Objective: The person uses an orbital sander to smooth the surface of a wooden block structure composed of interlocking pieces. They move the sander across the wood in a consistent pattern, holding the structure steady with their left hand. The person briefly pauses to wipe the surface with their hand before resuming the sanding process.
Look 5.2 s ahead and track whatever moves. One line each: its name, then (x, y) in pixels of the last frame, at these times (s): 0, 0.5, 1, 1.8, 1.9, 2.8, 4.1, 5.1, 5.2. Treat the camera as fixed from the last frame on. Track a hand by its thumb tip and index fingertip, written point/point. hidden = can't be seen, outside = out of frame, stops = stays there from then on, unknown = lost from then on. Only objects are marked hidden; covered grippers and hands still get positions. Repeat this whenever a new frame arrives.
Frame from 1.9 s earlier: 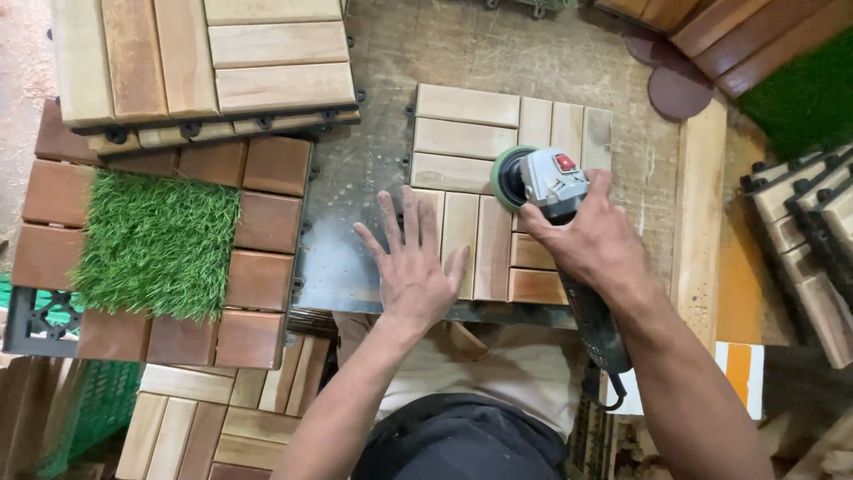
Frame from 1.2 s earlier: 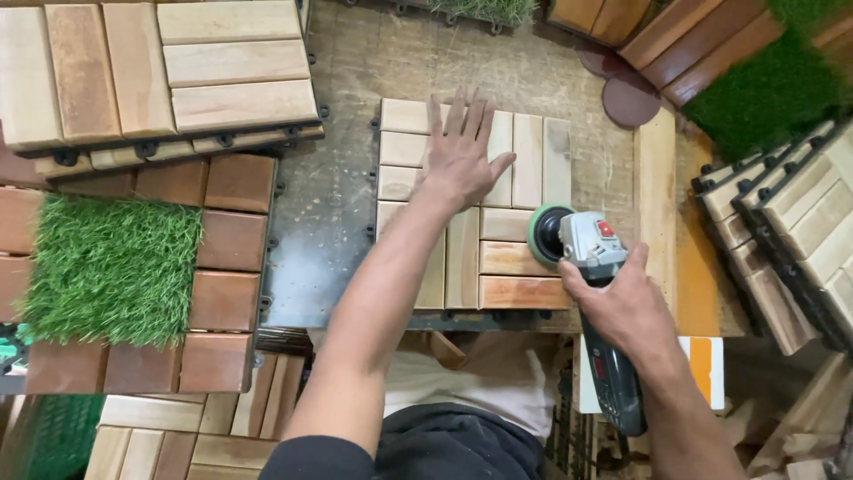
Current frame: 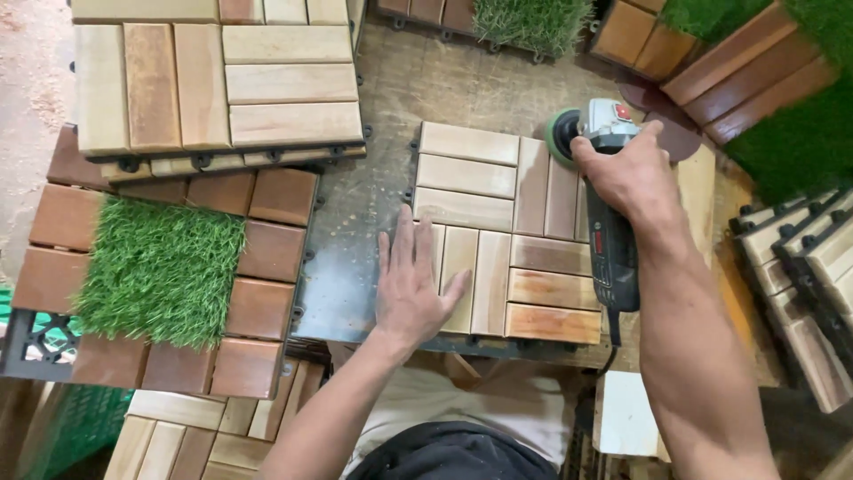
corded disc sander with green pad: (608, 195) (582, 188) (481, 180) (635, 215) (642, 224) (628, 258) (606, 228) (544, 253) (519, 250)
left hand: (471, 275)/(427, 214) (469, 272)/(430, 215) (459, 265)/(424, 216) (473, 270)/(428, 213) (477, 267)/(429, 210) (482, 249)/(435, 193) (495, 255)/(441, 181) (469, 225)/(420, 174) (455, 221)/(406, 173)
right hand: (580, 142)/(656, 128) (538, 140)/(620, 115) (434, 142)/(496, 112) (602, 167)/(667, 155) (609, 177)/(672, 164) (596, 207)/(662, 192) (561, 196)/(616, 171) (503, 227)/(550, 193) (472, 226)/(521, 189)

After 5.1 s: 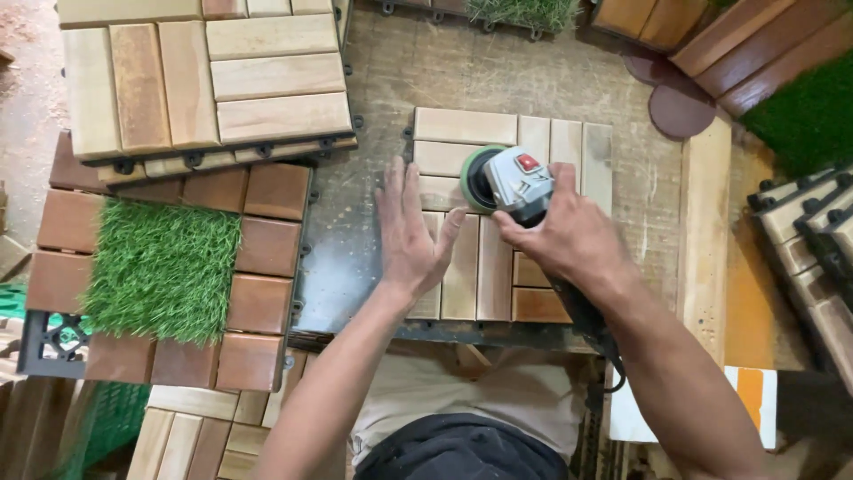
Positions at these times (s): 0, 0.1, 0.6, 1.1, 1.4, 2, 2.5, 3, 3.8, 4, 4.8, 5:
corded disc sander with green pad: (544, 240) (518, 238) (551, 221) (585, 212) (513, 200) (516, 181) (632, 229) (599, 296) (559, 328) (564, 290) (537, 335) (545, 284)
left hand: (466, 214)/(414, 164) (451, 211)/(400, 163) (455, 215)/(394, 164) (465, 210)/(420, 167) (434, 216)/(392, 167) (432, 223)/(393, 167) (444, 215)/(414, 168) (444, 214)/(415, 168) (442, 206)/(416, 168) (440, 205)/(415, 167) (439, 204)/(419, 164) (443, 204)/(421, 163)
right hand: (499, 215)/(549, 178) (467, 215)/(519, 175) (500, 197)/(551, 160) (537, 178)/(604, 149) (463, 176)/(521, 140) (469, 151)/(529, 120) (600, 180)/(676, 161) (559, 256)/(632, 225) (520, 338)/(566, 283) (516, 284)/(567, 232) (495, 342)/(538, 281) (501, 274)/(553, 225)

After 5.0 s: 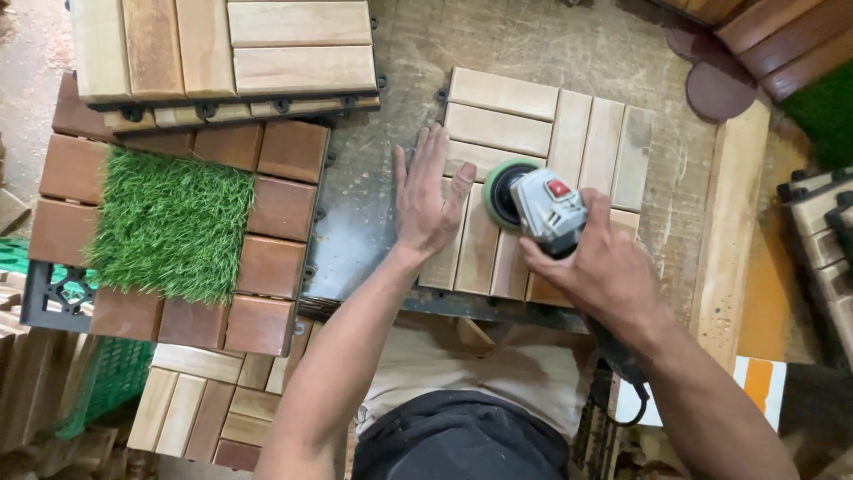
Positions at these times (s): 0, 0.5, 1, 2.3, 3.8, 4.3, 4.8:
corded disc sander with green pad: (568, 260) (536, 297) (539, 248) (519, 308) (513, 310) (506, 311) (501, 312)
left hand: (468, 171)/(444, 127) (438, 145)/(450, 127) (412, 136)/(443, 127) (410, 138)/(442, 124) (400, 130)/(446, 123) stops
right hand: (523, 248)/(579, 200) (491, 304)/(539, 242) (493, 246)/(545, 194) (475, 312)/(519, 240) (469, 318)/(510, 245) (461, 317)/(504, 247) (459, 323)/(496, 249)

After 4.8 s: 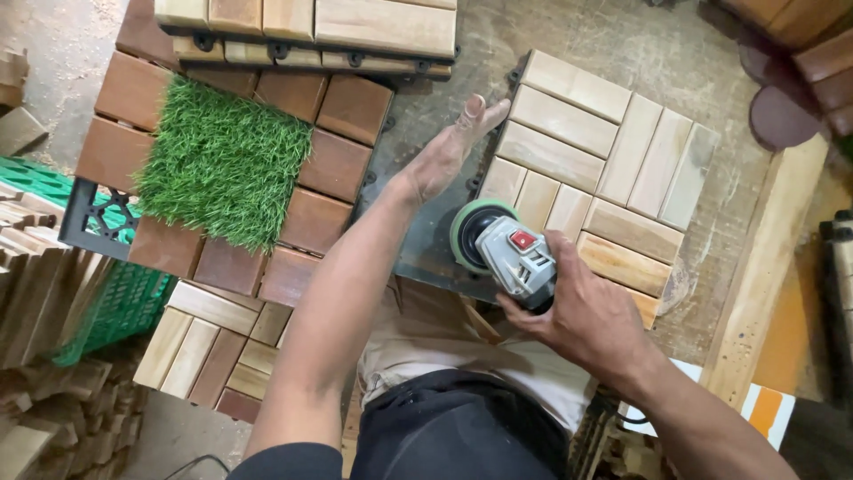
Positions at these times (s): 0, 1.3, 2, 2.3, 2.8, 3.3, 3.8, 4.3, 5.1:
corded disc sander with green pad: (544, 301) (553, 282) (564, 258) (635, 229) (594, 301) (620, 317) (679, 287) (677, 362) (684, 377)
left hand: (468, 102)/(511, 101) (470, 104)/(513, 103) (443, 92)/(500, 98) (460, 97)/(505, 98) (474, 106)/(508, 100) (522, 171)/(521, 121) (523, 228)/(522, 168) (537, 300)/(528, 210) (548, 275)/(533, 196)
right hand: (500, 306)/(546, 238) (510, 288)/(554, 230) (513, 257)/(566, 206) (596, 192)/(656, 162) (544, 288)/(593, 239) (570, 307)/(623, 258) (644, 255)/(703, 229) (633, 350)/(687, 311) (649, 339)/(704, 322)

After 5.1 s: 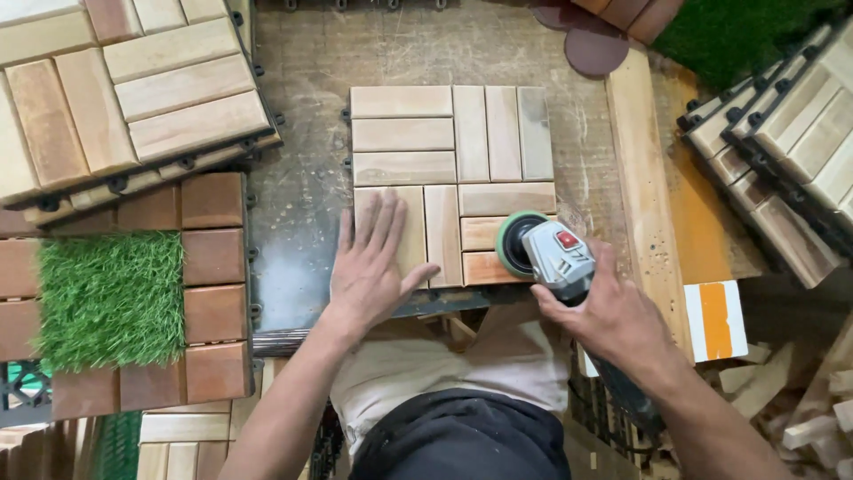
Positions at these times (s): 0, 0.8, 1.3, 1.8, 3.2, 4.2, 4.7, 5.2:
corded disc sander with green pad: (582, 309) (494, 226) (579, 159) (485, 133) (567, 301) (653, 234) (568, 192) (505, 200)
left hand: (442, 268)/(404, 205) (409, 214)/(360, 180) (434, 212)/(374, 166) (431, 211)/(367, 162) (431, 211)/(373, 169) (427, 213)/(375, 172) (428, 214)/(375, 174) (435, 221)/(401, 190)
right hand: (536, 289)/(586, 252) (447, 207)/(499, 172) (537, 112)/(609, 91) (435, 90)/(506, 45) (522, 291)/(572, 254) (625, 211)/(642, 184) (639, 150)/(546, 149) (548, 162)/(470, 158)

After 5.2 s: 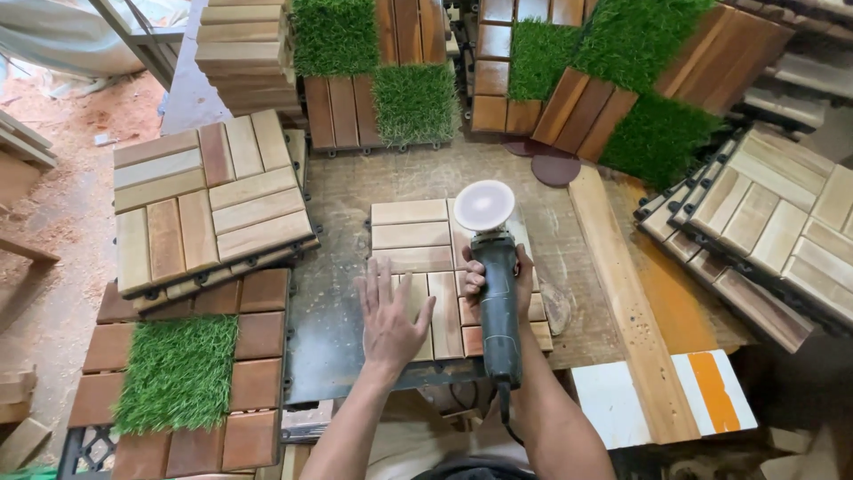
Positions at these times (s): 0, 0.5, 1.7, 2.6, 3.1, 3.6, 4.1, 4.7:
corded disc sander with green pad: (494, 280) (489, 260) (526, 253) (576, 258) (577, 223) stops
left hand: (438, 298)/(410, 275) (445, 281)/(444, 286) (431, 289)/(392, 255) (433, 287)/(398, 255) stops
right hand: (524, 249)/(464, 249) (518, 226)/(455, 231) (497, 258)/(516, 229) (545, 269)/(588, 247) (568, 274)/(598, 243) (566, 272)/(599, 238) (577, 307)/(577, 292) (557, 323)/(552, 279)

